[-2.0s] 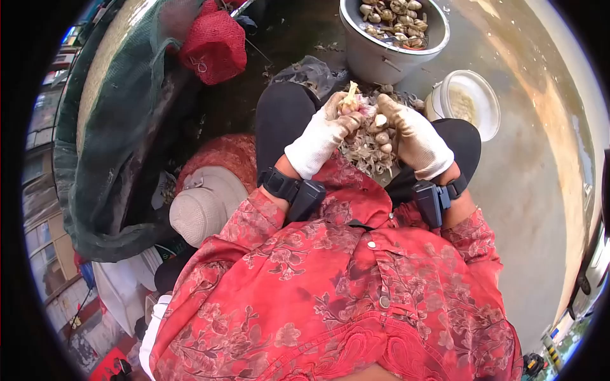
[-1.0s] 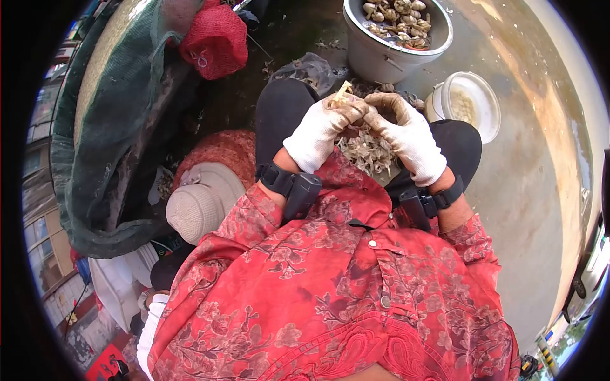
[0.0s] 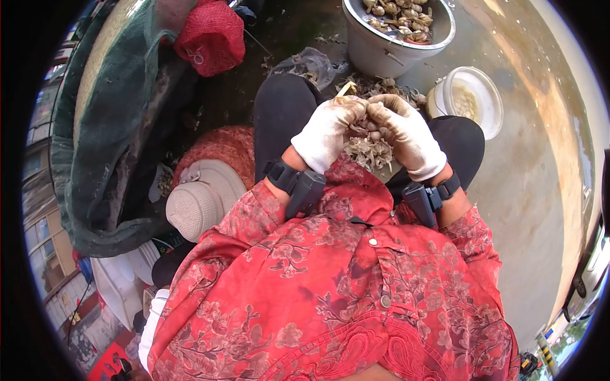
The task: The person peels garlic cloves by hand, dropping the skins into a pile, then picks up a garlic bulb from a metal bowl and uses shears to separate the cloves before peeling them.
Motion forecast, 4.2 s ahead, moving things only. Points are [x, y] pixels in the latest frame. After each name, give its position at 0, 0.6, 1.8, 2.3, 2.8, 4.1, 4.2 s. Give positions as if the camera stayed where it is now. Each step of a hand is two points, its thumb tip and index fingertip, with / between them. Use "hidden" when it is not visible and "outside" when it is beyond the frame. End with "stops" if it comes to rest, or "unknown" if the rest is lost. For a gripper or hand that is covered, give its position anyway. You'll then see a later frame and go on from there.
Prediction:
partly peeled garlic bulb with pale stem: [349, 103] [338, 98] [360, 115] [361, 118] [353, 116] [337, 134] [337, 137]
left hand: [359, 106]/[370, 109] [345, 97]/[356, 100] [362, 142]/[372, 112] [370, 136]/[376, 109] [366, 129]/[360, 117] [349, 145]/[354, 132] [349, 148]/[359, 127]
right hand: [376, 108]/[368, 104] [405, 98]/[387, 93] [365, 125]/[365, 111] [372, 107]/[365, 111] [360, 110]/[361, 116] [338, 119]/[329, 121] [343, 121]/[333, 123]

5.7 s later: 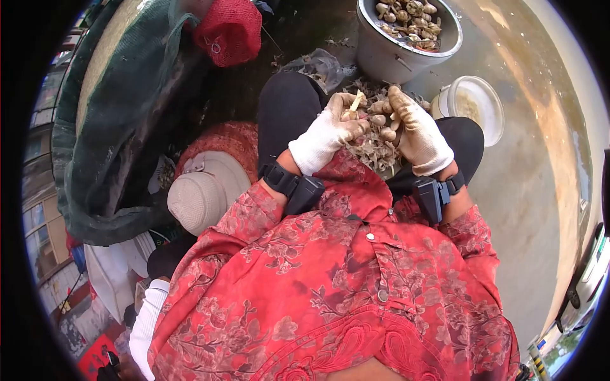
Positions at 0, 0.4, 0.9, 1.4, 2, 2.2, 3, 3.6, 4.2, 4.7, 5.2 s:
partly peeled garlic bulb with pale stem: [351, 114] [354, 121] [350, 113] [359, 105] [370, 120] [368, 122] [383, 114] [377, 103] [383, 117] [375, 112] [366, 110]
left hand: [367, 124]/[362, 101] [371, 132]/[366, 113] [355, 118]/[362, 104] [355, 104]/[367, 101] [379, 120]/[378, 122] [386, 138]/[388, 136] [393, 130]/[388, 87] [380, 116]/[385, 96] [394, 121]/[391, 104] [385, 113]/[380, 106] [367, 111]/[371, 100]
right hand: [403, 90]/[388, 97] [364, 106]/[359, 102] [365, 112]/[366, 119] [378, 100]/[375, 109] [387, 109]/[389, 110] [375, 123]/[376, 118] [391, 87]/[384, 104] [380, 101]/[383, 108] [396, 90]/[383, 100] [398, 102]/[386, 108] [396, 102]/[388, 107]

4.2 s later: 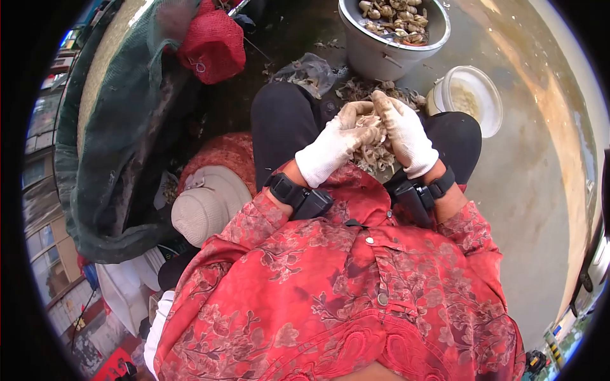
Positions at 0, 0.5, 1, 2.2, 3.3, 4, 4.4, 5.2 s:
partly peeled garlic bulb with pale stem: [367, 124] [360, 119] [350, 118] [375, 129] [350, 136] [364, 123] [362, 127] [358, 134]
handful of peeled garlic cloves: hidden hidden hidden hidden [386, 130] [400, 115] [398, 119] [397, 131]
left hand: [377, 127]/[376, 108] [369, 119]/[365, 111] [351, 118]/[355, 106] [383, 131]/[379, 123] [368, 111]/[377, 122] [378, 116]/[377, 115] [388, 121]/[386, 104] [370, 107]/[370, 111]
right hand: [378, 94]/[367, 105] [381, 106]/[371, 113] [379, 107]/[373, 112] [393, 98]/[363, 128] [384, 101]/[372, 109] [414, 88]/[395, 92] [406, 98]/[399, 102] [389, 105]/[382, 109]

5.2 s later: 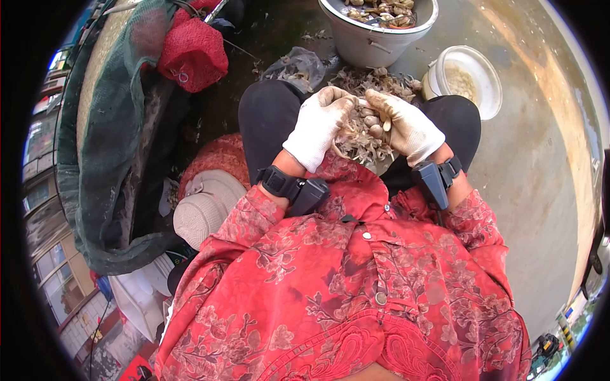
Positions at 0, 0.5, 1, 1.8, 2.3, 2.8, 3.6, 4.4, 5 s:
partly peeled garlic bulb with pale stem: [343, 129] [342, 134] [340, 139] hidden hidden hidden [340, 124] [353, 118] [367, 113]
handful of peeled garlic cloves: [385, 121] [380, 130] [380, 114] [375, 105] [376, 124] [378, 114] [382, 98] hidden hidden
left hand: [352, 99]/[354, 103] [359, 115]/[354, 118] [347, 107]/[350, 109] [368, 121]/[366, 110] [361, 115]/[360, 104] [355, 119]/[356, 112] [343, 96]/[351, 99] [335, 76]/[361, 91] [360, 94]/[368, 104]
right hand: [373, 94]/[366, 99] [367, 100]/[361, 110] [383, 93]/[375, 97] [387, 83]/[368, 88] [375, 100]/[366, 102] [373, 99]/[365, 103] [396, 90]/[385, 89] [354, 129]/[358, 113] [370, 105]/[373, 106]

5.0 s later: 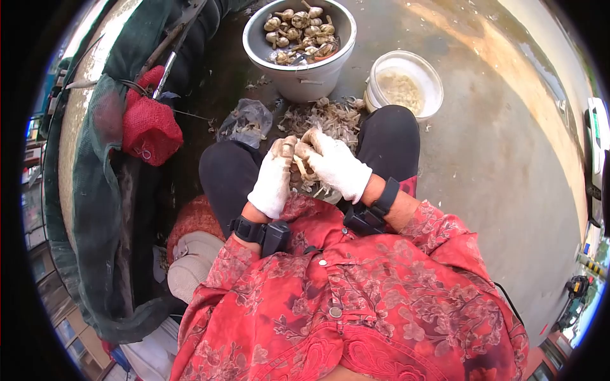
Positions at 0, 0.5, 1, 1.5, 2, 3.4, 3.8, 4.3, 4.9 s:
partly peeled garlic bulb with pale stem: [299, 154] [295, 166] [289, 160] [284, 134] [285, 126] hidden hidden hidden hidden
red-handled shears: [322, 56] [322, 56] [322, 56] [322, 56] [322, 56] hidden hidden [321, 49] [301, 70]
left hand: [288, 141]/[300, 146] [278, 149]/[293, 148] [280, 145]/[285, 145] [276, 117]/[282, 118] [287, 125]/[284, 124] [289, 70]/[287, 75] [289, 66]/[288, 71] [278, 46]/[284, 57] [249, 44]/[262, 46]
right hand: [299, 148]/[305, 146] [299, 144]/[298, 153] [288, 149]/[290, 156] [281, 124]/[282, 129] [374, 48]/[377, 52] [303, 38]/[306, 33] [301, 57]/[307, 47] [284, 39]/[302, 37] [286, 49]/[285, 61]

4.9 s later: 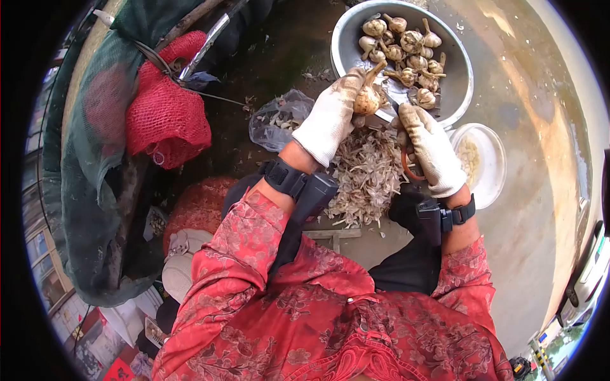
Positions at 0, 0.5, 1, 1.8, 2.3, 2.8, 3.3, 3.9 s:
whole garlic bulb with long brown stem: [367, 99] [363, 101] [367, 113] [369, 125] [366, 118] [372, 116] [382, 105] [376, 88]
left hand: [356, 70]/[371, 78] [358, 63]/[364, 84] [370, 78]/[368, 99] [374, 86]/[384, 100] [367, 78]/[376, 99] [373, 79]/[384, 96] [399, 109]/[400, 103] [386, 97]/[381, 77]
right hand: [405, 111]/[393, 122] [395, 109]/[388, 113] [390, 113]/[383, 115] [382, 113]/[374, 117] [376, 113]/[367, 110] [385, 112]/[380, 109] [403, 98]/[397, 102] [404, 96]/[392, 98]

